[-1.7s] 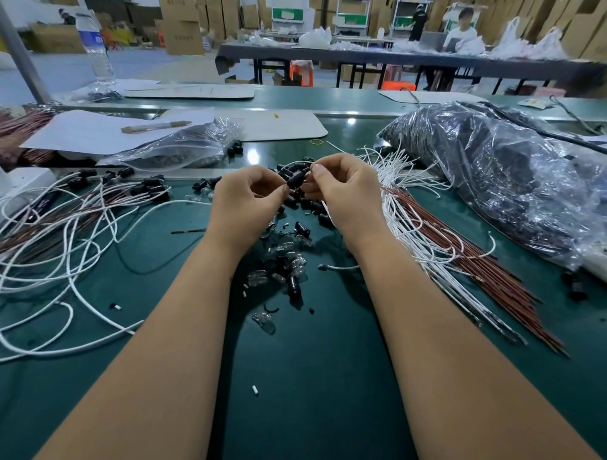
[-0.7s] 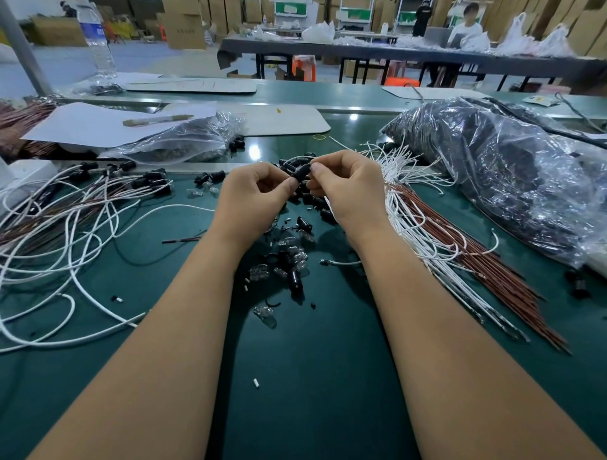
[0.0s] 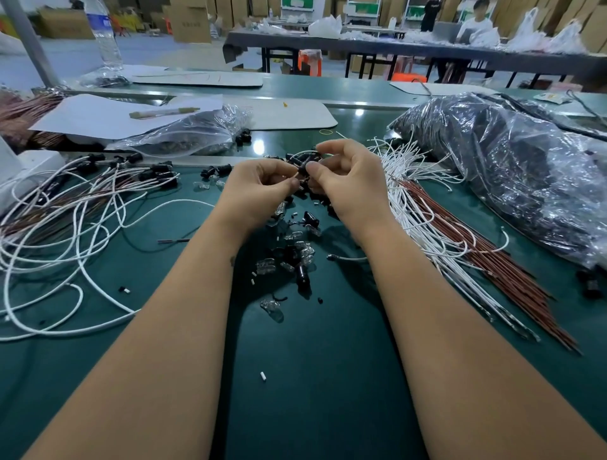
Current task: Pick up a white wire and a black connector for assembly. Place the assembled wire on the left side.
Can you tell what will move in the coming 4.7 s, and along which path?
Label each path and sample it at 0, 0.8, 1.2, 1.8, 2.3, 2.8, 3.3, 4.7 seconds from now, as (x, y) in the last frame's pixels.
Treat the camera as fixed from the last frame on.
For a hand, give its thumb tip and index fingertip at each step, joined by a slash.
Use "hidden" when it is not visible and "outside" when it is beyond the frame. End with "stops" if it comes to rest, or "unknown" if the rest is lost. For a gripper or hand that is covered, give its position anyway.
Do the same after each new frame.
black connector with white and brown wires: (301, 168) (277, 153) (297, 168) (306, 175) (307, 180) (305, 181) (293, 167) hidden
small clear plastic piece: hidden (284, 210) (309, 166) (316, 171) hidden hidden hidden hidden
left hand: (296, 181)/(302, 177) (275, 164)/(277, 167) (290, 173)/(293, 180) (296, 181)/(299, 183) (297, 181)/(299, 183) (296, 181)/(299, 183) (285, 171)/(291, 166) (275, 185)/(289, 168)
right hand: (309, 166)/(316, 154) (291, 207)/(286, 200) (313, 164)/(312, 166) (318, 164)/(316, 167) (316, 167)/(314, 171) (315, 170)/(313, 177) (300, 162)/(305, 161) (344, 174)/(345, 188)

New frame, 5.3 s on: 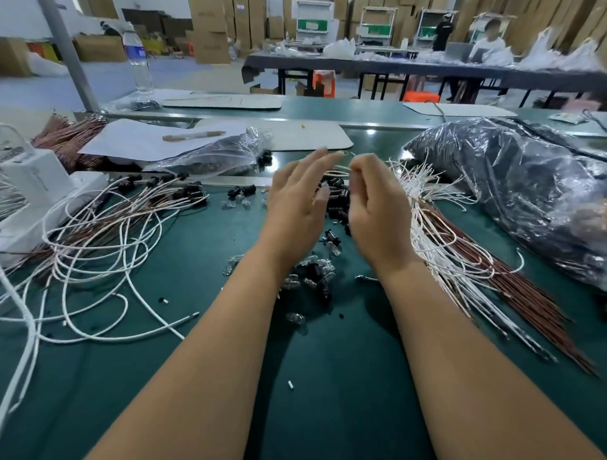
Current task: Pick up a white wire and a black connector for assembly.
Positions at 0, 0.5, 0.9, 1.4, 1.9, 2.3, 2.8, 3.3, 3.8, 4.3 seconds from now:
white wire: (341, 172) (359, 160) (316, 188) (326, 193) (336, 179) (333, 185) (332, 193) (330, 194) (328, 194) (317, 196)
left hand: (321, 188)/(340, 154) (280, 168)/(288, 171) (315, 188)/(318, 191) (302, 192)/(307, 194) (303, 215)/(305, 212) (308, 199)/(307, 185) (306, 196)/(313, 181) (301, 192)/(308, 186) (309, 193)/(314, 190) (304, 186)/(298, 211)
right hand: (356, 170)/(351, 177) (457, 164)/(445, 162) (321, 187)/(318, 183) (353, 189)/(352, 199) (345, 185)/(339, 188) (343, 186)/(334, 184) (342, 193)/(330, 191) (344, 193)/(331, 193) (333, 192)/(330, 193) (323, 197)/(320, 191)

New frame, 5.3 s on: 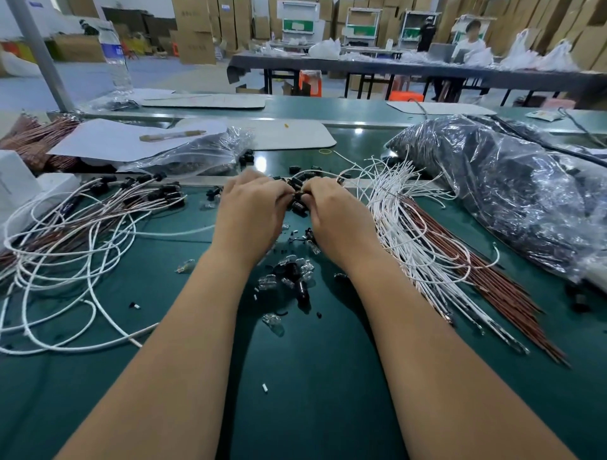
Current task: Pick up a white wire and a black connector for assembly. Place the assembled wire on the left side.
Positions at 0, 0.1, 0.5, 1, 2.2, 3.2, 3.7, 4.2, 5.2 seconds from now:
white wire: (185, 233) (289, 193) (280, 188) (185, 256) (165, 271) (194, 268) (192, 268) (160, 279) (160, 282)
black connector: (298, 194) (305, 195) (318, 197) (298, 195) (303, 194) (338, 210) (329, 201) (274, 167) (299, 192)
brown wire: hidden hidden hidden hidden hidden (409, 200) (405, 183) (401, 162) (397, 167)
left hand: (288, 190)/(290, 185) (272, 186)/(270, 187) (248, 188)/(250, 185) (286, 194)/(289, 195) (294, 195)/(294, 198) (331, 206)/(332, 212) (321, 198)/(324, 206) (265, 173)/(267, 175) (288, 192)/(291, 192)
right hand: (308, 188)/(308, 192) (311, 189)/(311, 194) (325, 191)/(325, 199) (307, 198)/(305, 191) (316, 190)/(310, 190) (420, 215)/(428, 207) (419, 182)/(405, 173) (356, 170)/(359, 164) (350, 174)/(346, 172)

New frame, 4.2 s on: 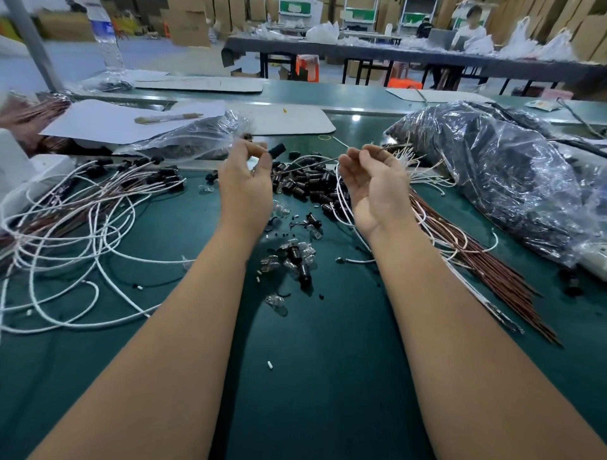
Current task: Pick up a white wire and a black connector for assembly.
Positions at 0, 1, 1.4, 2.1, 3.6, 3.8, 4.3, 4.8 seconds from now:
black connector: (276, 151) (300, 177) (305, 177) (302, 176) (306, 175) (304, 175) (305, 174) (297, 166)
brown wire: (403, 147) (399, 152) (395, 148) (365, 147) (292, 181) (292, 181) (294, 179) (285, 172)
left hand: (266, 157)/(268, 159) (289, 176)/(292, 177) (294, 178)/(295, 179) (302, 179)/(303, 174) (293, 178)/(298, 181) (291, 178)/(294, 184) (293, 183)/(299, 184) (287, 177)/(290, 174)
right hand: (358, 155)/(361, 148) (352, 158)/(348, 156) (344, 161)/(340, 160) (307, 168)/(301, 171) (318, 173)/(316, 172) (318, 175)/(316, 174) (319, 171)/(314, 169) (318, 171)/(308, 165)

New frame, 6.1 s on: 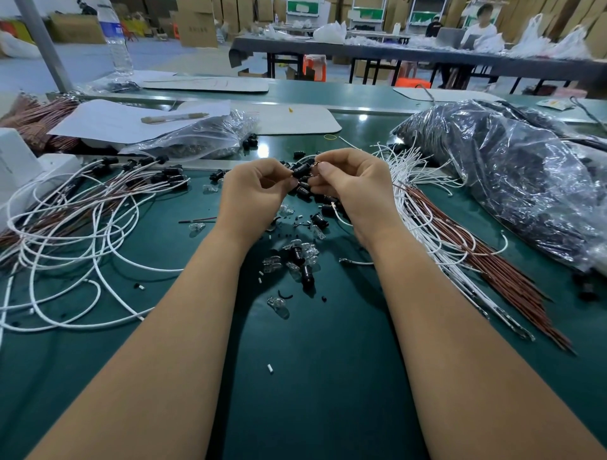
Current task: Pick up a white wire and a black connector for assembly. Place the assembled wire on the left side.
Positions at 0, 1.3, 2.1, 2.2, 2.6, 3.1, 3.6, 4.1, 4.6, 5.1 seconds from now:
white wire: (156, 269) (154, 273) (202, 199) (189, 214) (212, 219) (142, 267) (167, 269) (162, 273) (148, 275) (147, 277)
black connector: (302, 171) (301, 172) (171, 104) (161, 115) (132, 142) (214, 128) (278, 161) (299, 172) (298, 179) (298, 185)
brown wire: (289, 177) (291, 182) hidden hidden hidden hidden (269, 171) (277, 176) (287, 183) hidden
small clear plastic piece: hidden hidden hidden hidden hidden hidden (285, 201) (298, 187) (314, 171) (311, 183)
left hand: (295, 182)/(293, 183) (300, 185)/(299, 185) (182, 123)/(185, 121) (170, 133)/(175, 130) (144, 156)/(142, 157) (216, 143)/(224, 144) (270, 175)/(278, 175) (289, 180)/(293, 184) (288, 183)/(293, 186) (287, 186)/(292, 188)
right hand: (322, 170)/(316, 165) (313, 180)/(311, 173) (209, 236)/(201, 232) (195, 254)/(175, 238) (231, 242)/(211, 222) (272, 243)/(276, 202) (294, 198)/(286, 192) (304, 183)/(304, 181) (320, 172)/(321, 166) (317, 179)/(314, 173)

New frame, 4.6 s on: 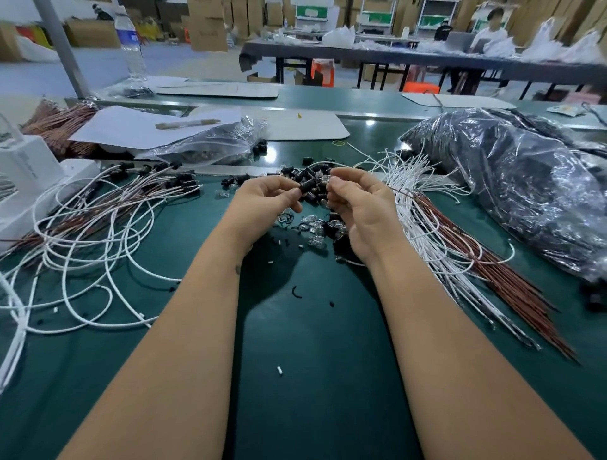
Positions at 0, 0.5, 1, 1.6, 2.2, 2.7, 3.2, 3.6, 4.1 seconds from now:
white wire: (163, 277) (162, 279) (166, 278) (166, 275) (174, 269) (174, 275) (283, 233) (310, 211) (96, 77)
black connector: (307, 186) (307, 193) (310, 194) (313, 197) (317, 183) (321, 170) (327, 178) (371, 170) (165, 41)
brown wire: (297, 190) hidden hidden hidden (298, 172) (308, 176) (291, 236) (300, 218) (100, 73)
small clear plastic piece: (323, 179) (321, 191) (320, 194) hidden hidden hidden hidden hidden hidden
left hand: (297, 190)/(303, 193) (297, 193)/(302, 195) (301, 195)/(303, 198) (305, 197)/(305, 201) (319, 171)/(326, 164) (309, 178)/(318, 177) (315, 186)/(325, 193) (302, 211)/(313, 230) (68, 88)/(85, 110)
right hand: (329, 180)/(330, 174) (326, 186)/(324, 181) (320, 193)/(324, 193) (320, 194)/(324, 194) (309, 178)/(309, 171) (328, 172)/(323, 164) (333, 172)/(328, 171) (380, 166)/(377, 165) (309, 194)/(307, 173)

